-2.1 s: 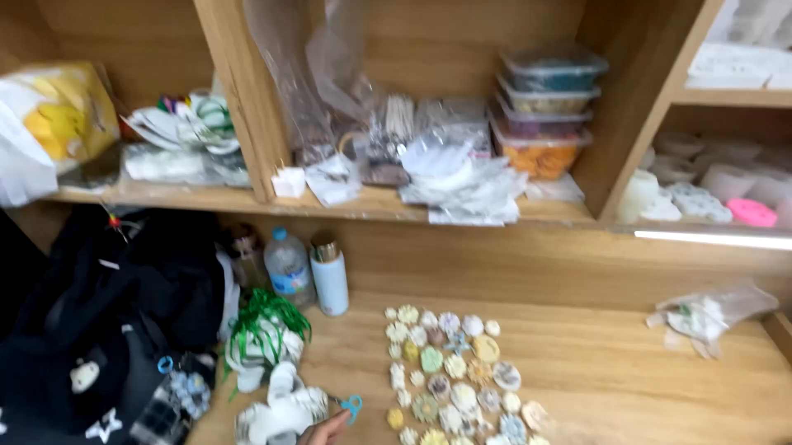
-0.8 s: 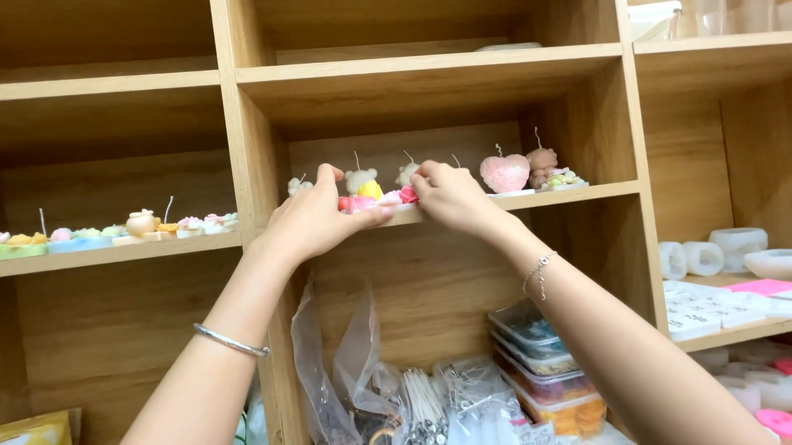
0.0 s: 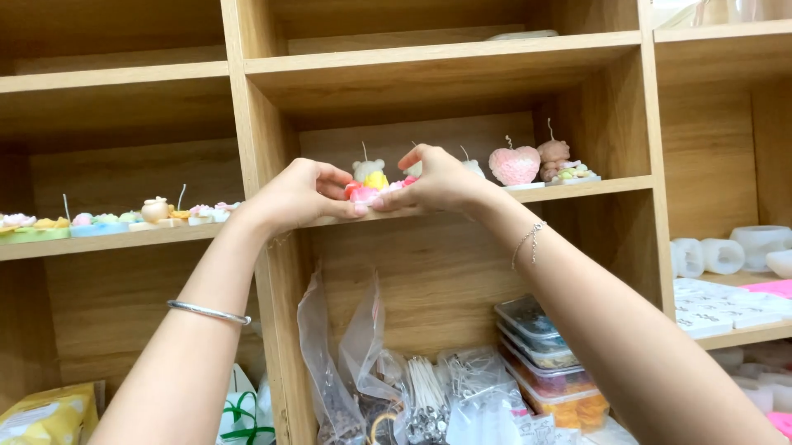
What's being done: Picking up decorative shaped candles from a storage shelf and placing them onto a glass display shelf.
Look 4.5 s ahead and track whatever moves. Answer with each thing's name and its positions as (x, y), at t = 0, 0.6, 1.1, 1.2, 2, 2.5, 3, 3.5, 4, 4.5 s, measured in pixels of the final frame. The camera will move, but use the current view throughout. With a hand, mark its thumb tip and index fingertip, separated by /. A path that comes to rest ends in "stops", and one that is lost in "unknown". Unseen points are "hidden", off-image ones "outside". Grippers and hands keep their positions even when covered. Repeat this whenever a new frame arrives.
pink and yellow flower bouquet candle: (381, 189) (460, 233) outside outside outside outside outside outside outside outside
small red wax rose: hidden (403, 223) outside outside outside outside outside outside outside outside
left hand: (363, 213)/(355, 186) (404, 237)/(408, 218) outside outside outside outside outside outside outside outside
right hand: (379, 205)/(405, 167) (473, 262)/(470, 196) outside/(582, 429) outside outside outside outside outside outside outside

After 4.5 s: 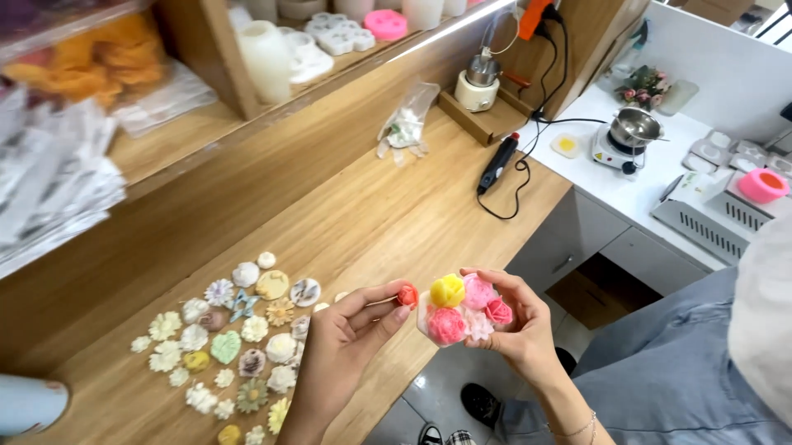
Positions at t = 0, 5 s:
right hand: (467, 342)/(478, 273) (330, 24)/(322, 18)

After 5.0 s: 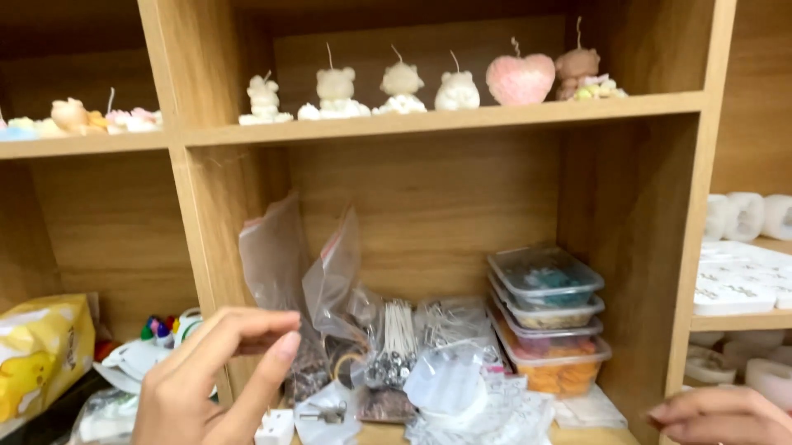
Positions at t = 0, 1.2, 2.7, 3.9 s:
pink bear candle on a flowered base: (582, 78) (567, 96) (623, 232) outside
left hand: (282, 342)/(283, 323) (602, 45)/(561, 64) (666, 206)/(638, 129) unknown
right hand: (753, 420)/(748, 416) (646, 24)/(628, 7) (731, 245)/(604, 203) outside

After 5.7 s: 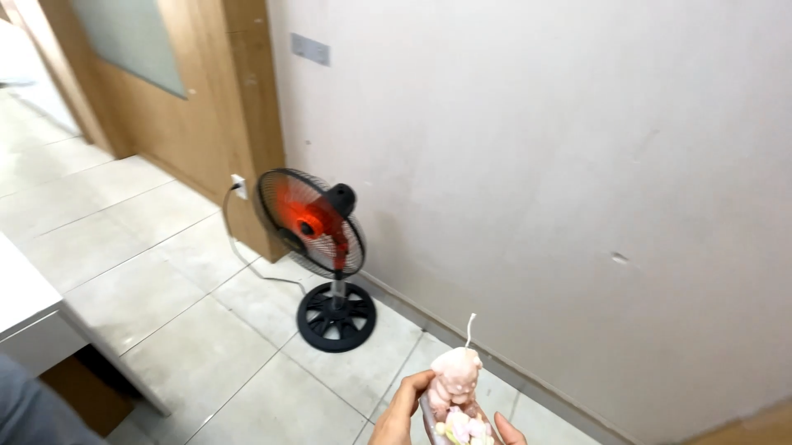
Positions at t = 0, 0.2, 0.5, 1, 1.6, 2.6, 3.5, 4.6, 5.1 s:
pink bear candle on a flowered base: (458, 398) (392, 358) (290, 271) (212, 195) (132, 175) (27, 54) outside outside outside
left hand: (453, 431)/(432, 375) (387, 379)/(364, 337) (301, 287)/(273, 250) (227, 191)/(196, 177) (135, 165)/(114, 169) (38, 45)/(2, 41) outside unknown

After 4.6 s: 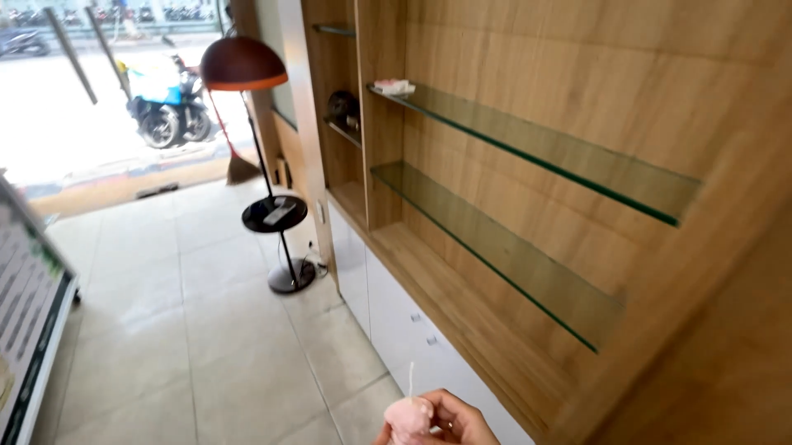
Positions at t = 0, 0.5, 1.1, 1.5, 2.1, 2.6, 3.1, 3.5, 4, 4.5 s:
pink bear candle on a flowered base: (412, 426) (408, 250) (441, 96) (448, 98) (456, 104) (457, 103) (454, 105) hidden hidden hidden
white flower candle: (401, 88) (401, 88) (401, 88) (405, 87) (419, 96) (427, 101) (427, 105) hidden hidden hidden
right hand: (414, 435)/(410, 407) (405, 244)/(410, 229) (437, 82)/(448, 71) (444, 85)/(453, 76) (452, 89)/(465, 79) (450, 89)/(467, 79) (435, 107)/(455, 97) (407, 317)/(430, 330) outside outside

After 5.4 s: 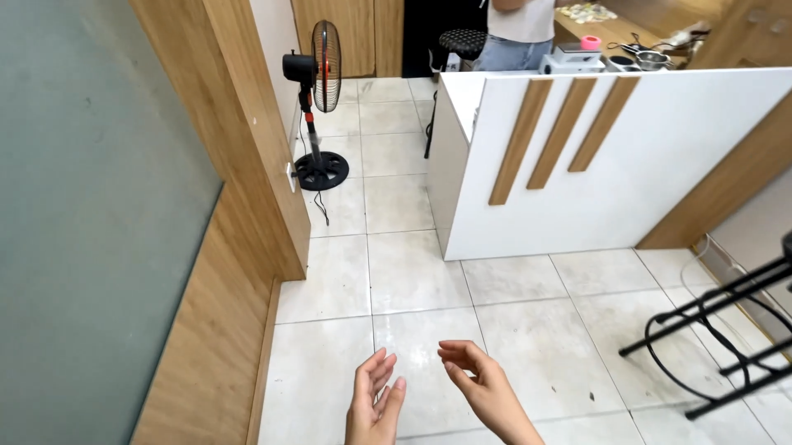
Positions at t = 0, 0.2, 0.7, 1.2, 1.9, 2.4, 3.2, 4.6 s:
left hand: (400, 382)/(384, 355) (378, 306)/(367, 290) (369, 194)/(365, 189) (378, 121)/(373, 120) (370, 51)/(370, 57) (380, 73)/(379, 77) (410, 24)/(408, 25) (510, 17)/(515, 17)
right hand: (449, 368)/(443, 352) (422, 295)/(419, 285) (387, 183)/(389, 180) (388, 115)/(390, 114) (405, 62)/(411, 57) (411, 44)/(417, 41) (429, 10)/(435, 10) outside

